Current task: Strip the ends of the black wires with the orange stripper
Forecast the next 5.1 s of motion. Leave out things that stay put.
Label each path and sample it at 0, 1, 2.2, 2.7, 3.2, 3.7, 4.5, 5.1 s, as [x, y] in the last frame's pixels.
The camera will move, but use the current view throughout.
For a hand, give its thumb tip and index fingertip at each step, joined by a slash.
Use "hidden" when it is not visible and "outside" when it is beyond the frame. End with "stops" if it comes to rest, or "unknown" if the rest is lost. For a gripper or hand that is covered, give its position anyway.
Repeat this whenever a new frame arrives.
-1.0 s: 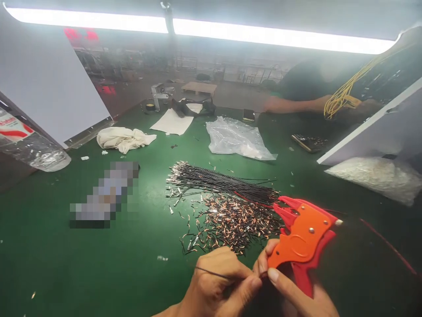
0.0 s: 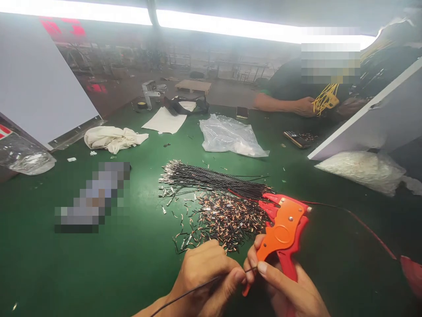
orange wire stripper: [284, 231] [258, 257] hidden [262, 272] [256, 271] [250, 269] [250, 262] [254, 262]
thin black wire: [214, 280] [150, 236] [150, 234] [149, 237] [157, 248] [154, 242] [158, 240] [159, 246]
left hand: [241, 276]/[245, 287] [176, 223]/[189, 247] [180, 219]/[184, 257] [179, 222]/[181, 266] [202, 237]/[201, 275] [199, 231]/[192, 279] [211, 227]/[201, 261] [199, 227]/[192, 270]
right hand: [261, 258]/[257, 246] [247, 288]/[232, 308] unknown

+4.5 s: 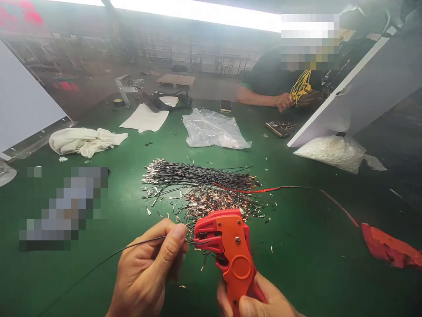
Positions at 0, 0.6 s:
left hand: [189, 224]/[182, 258] [175, 226]/[171, 270]
right hand: [245, 316]/[227, 316] outside/[223, 309]

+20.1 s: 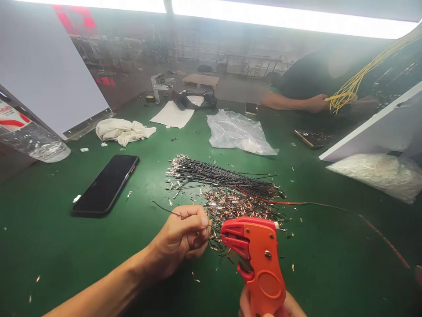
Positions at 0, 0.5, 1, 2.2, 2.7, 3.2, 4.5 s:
orange wire stripper: hidden hidden [311, 223] hidden [276, 226] hidden [262, 243]
thin black wire: [181, 217] [180, 215] [170, 236] [185, 253] [183, 240] [172, 244] [160, 252]
left hand: [211, 222]/[198, 234] [211, 213]/[201, 230] [216, 227]/[207, 244] [227, 245]/[209, 263] [212, 223]/[210, 247] [204, 221]/[199, 247] [191, 218]/[182, 249]

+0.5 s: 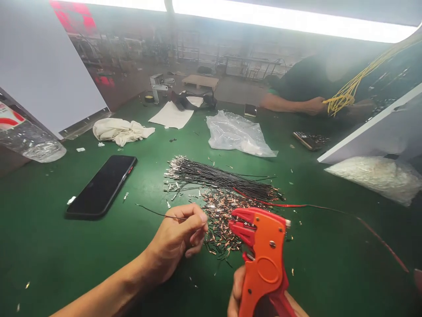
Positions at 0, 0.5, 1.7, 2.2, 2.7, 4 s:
orange wire stripper: hidden [311, 226] hidden [276, 229] hidden [262, 247]
thin black wire: [178, 218] [167, 240] [183, 257] [180, 244] [169, 248] [157, 257]
left hand: [210, 215]/[200, 233] [215, 230]/[205, 247] [225, 249]/[208, 267] [210, 226]/[208, 251] [202, 224]/[197, 251] [189, 222]/[180, 254]

